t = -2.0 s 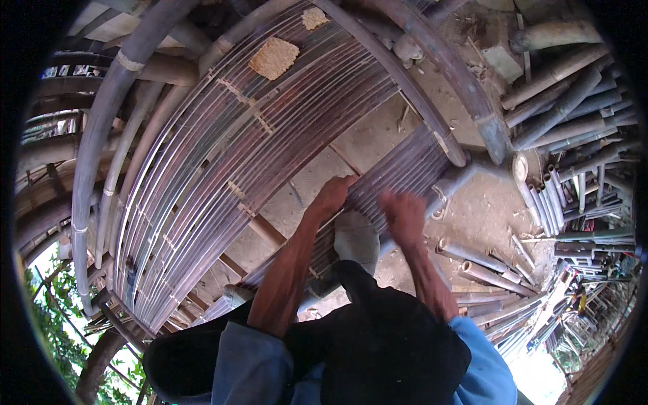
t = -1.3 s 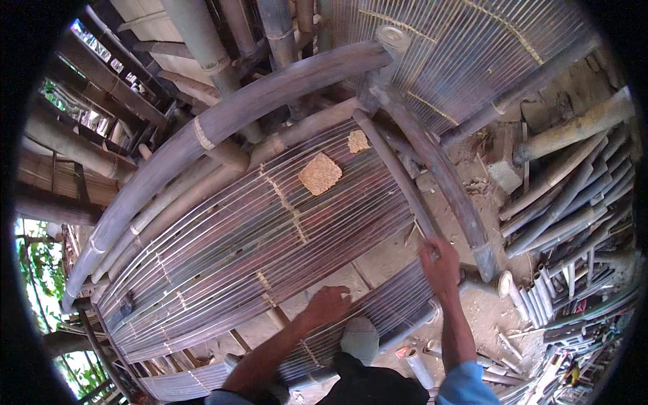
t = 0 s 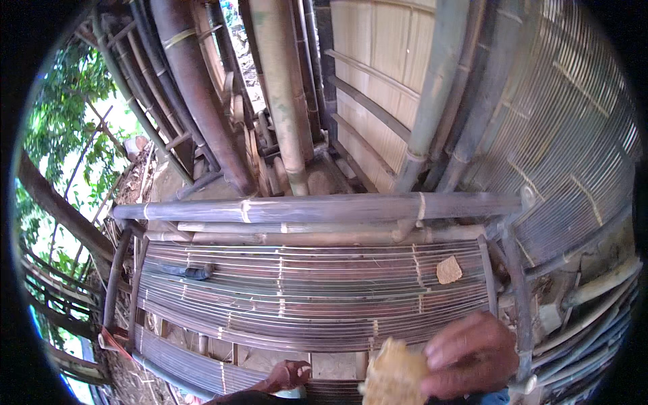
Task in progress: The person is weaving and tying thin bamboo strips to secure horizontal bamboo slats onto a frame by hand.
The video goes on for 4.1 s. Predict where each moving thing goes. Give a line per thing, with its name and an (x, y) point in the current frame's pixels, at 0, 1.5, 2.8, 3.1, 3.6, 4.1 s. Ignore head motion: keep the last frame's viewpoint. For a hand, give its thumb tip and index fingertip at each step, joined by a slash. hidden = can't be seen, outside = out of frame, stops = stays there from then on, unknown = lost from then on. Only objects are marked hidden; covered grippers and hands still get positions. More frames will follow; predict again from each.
small tan cracker piece: (395, 375) hidden (466, 302) stops
long thin bamboo slat: (309, 349) (309, 349) (309, 349) (309, 349) (335, 353) (339, 371)
left hand: (320, 369)/(320, 365) (323, 373)/(324, 375) (322, 386)/(315, 385) (313, 373)/(310, 373) (320, 356)/(323, 351) (331, 373)/(329, 365)
right hand: (436, 391)/(441, 381) outside (448, 398)/(447, 397) outside (458, 341)/(465, 332) (460, 351)/(466, 352)

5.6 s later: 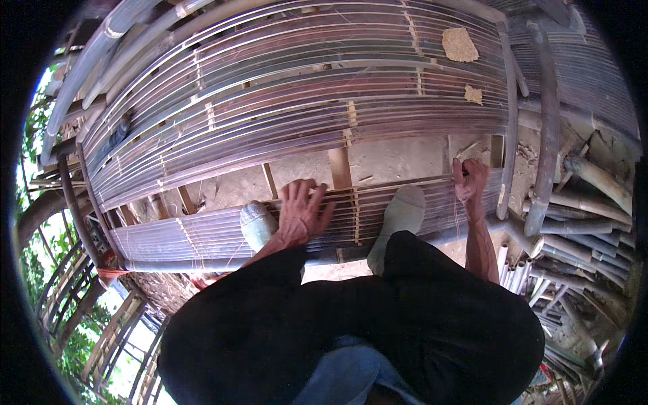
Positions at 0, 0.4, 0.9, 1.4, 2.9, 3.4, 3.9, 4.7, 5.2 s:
long thin bamboo slat: (329, 193) (310, 199) (292, 192) stops
thin reddish tying string: hidden hidden hidden hidden hidden (453, 212) (457, 209) (441, 196) (452, 185)
left hand: (334, 202)/(327, 188) (360, 193)/(362, 188) (287, 157)/(275, 161) (481, 228)/(477, 215) (431, 172)/(429, 169) (428, 175)/(422, 176) (431, 185)/(424, 182) (427, 175)/(421, 175) (430, 173)/(417, 176)
right hand: (456, 162)/(464, 173) (454, 173)/(465, 168) (447, 201)/(452, 198) (486, 191)/(480, 182) (520, 312)/(522, 297) (478, 207)/(486, 202) (466, 169)/(467, 171) (458, 201)/(450, 206) (486, 200)/(476, 218)

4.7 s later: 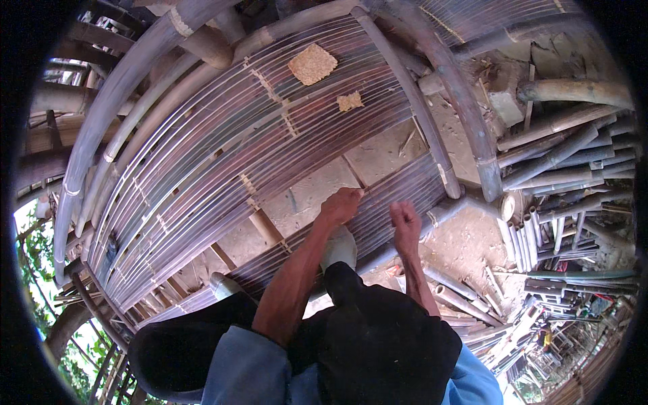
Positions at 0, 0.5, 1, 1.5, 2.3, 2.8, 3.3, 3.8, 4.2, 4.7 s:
thin reddish tying string: (380, 206) (381, 192) hidden hidden hidden hidden hidden hidden hidden hidden
thin reddish tying string: hidden hidden hidden hidden hidden hidden hidden (256, 282) (248, 264) (240, 242)
left hand: (360, 192)/(360, 194) (360, 190)/(356, 196) (355, 205)/(359, 197) (240, 257)/(230, 260) (236, 283)/(231, 283) (230, 304)/(225, 302) (237, 295)/(235, 289) (237, 303)/(233, 298) (131, 384)/(134, 381) (231, 255)/(232, 248)
right hand: (392, 204)/(390, 212) (412, 192)/(412, 214) (407, 265)/(401, 267) (259, 249)/(256, 238) (248, 263)/(260, 260) (248, 263)/(259, 258) (248, 263)/(259, 258) (247, 264)/(260, 259) (244, 254)/(251, 250) (248, 246)/(245, 238)

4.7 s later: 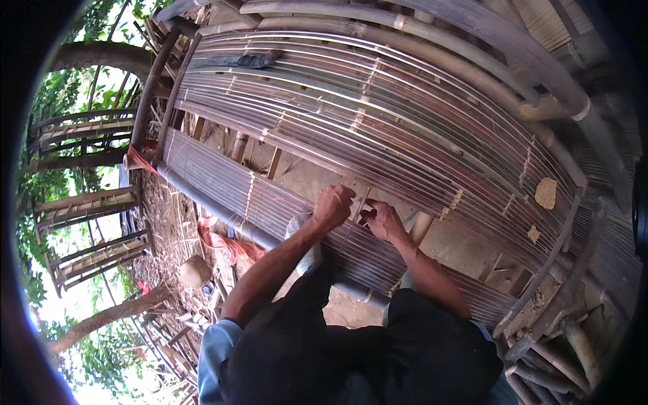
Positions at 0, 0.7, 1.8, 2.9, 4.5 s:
thin reddish tying string: (358, 201) (355, 221) (341, 242) (340, 240) hidden
left hand: (343, 202)/(347, 198) (350, 229)/(355, 177) (327, 239)/(323, 229) (261, 239)/(265, 265) (248, 197)/(240, 189)
right hand: (360, 211)/(360, 202) (363, 223)/(362, 223) (361, 233)/(367, 231) (361, 232)/(365, 227) (371, 226)/(369, 212)

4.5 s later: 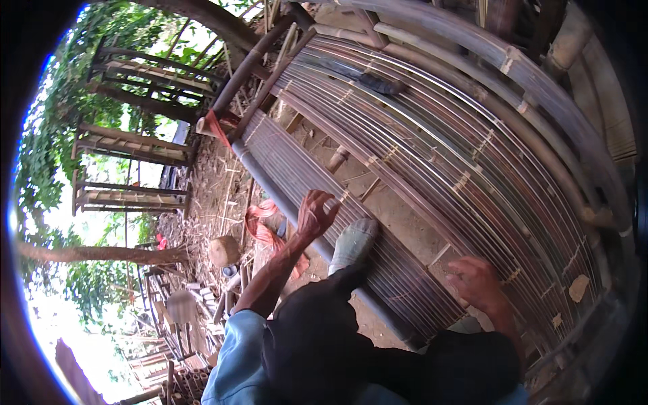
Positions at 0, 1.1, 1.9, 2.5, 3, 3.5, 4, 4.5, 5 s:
thin reddish tying string: hidden hidden (363, 203) (359, 218) (357, 218) (353, 219) (350, 213) (309, 222) (296, 229)
left hand: (336, 207)/(331, 197) (287, 141)/(295, 136) (358, 204)/(373, 181) (247, 244)/(236, 261) (314, 221)/(307, 206) (330, 220)/(327, 213) (329, 220)/(330, 214) (284, 207)/(287, 229) (258, 222)/(261, 243)
right hand: (449, 279)/(451, 266) (386, 210)/(388, 203) (371, 206)/(371, 205) (377, 199)/(376, 199) (372, 208)/(370, 210) (372, 213)/(378, 216) (374, 199)/(375, 193) (329, 225)/(341, 223) (313, 230)/(325, 230)

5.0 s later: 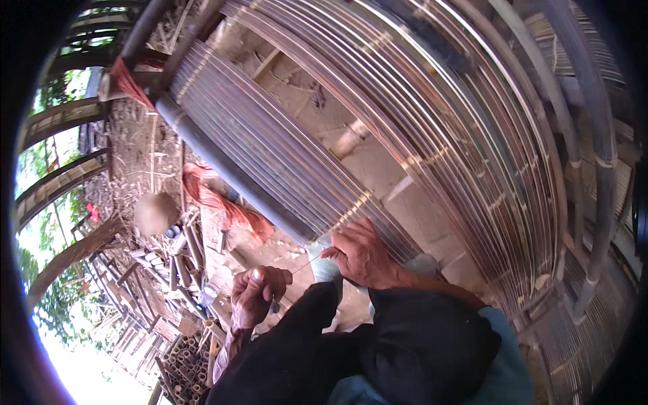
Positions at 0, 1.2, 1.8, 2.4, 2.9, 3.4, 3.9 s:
thin reddish tying string: (228, 101) (228, 101) (228, 101) (228, 101) (250, 101) (253, 120) (261, 126)
left hand: (251, 271)/(263, 296) (285, 94)/(272, 92) (289, 52)/(290, 56) (255, 73)/(254, 72) (232, 99)/(223, 86) (201, 125)/(204, 134) (238, 143)/(220, 135)
right hand: (323, 253)/(340, 251) (452, 178)/(456, 160) (455, 123)/(453, 104) (396, 108)/(397, 99) (288, 109)/(297, 109) (292, 109)/(302, 116) (292, 104)/(308, 122)

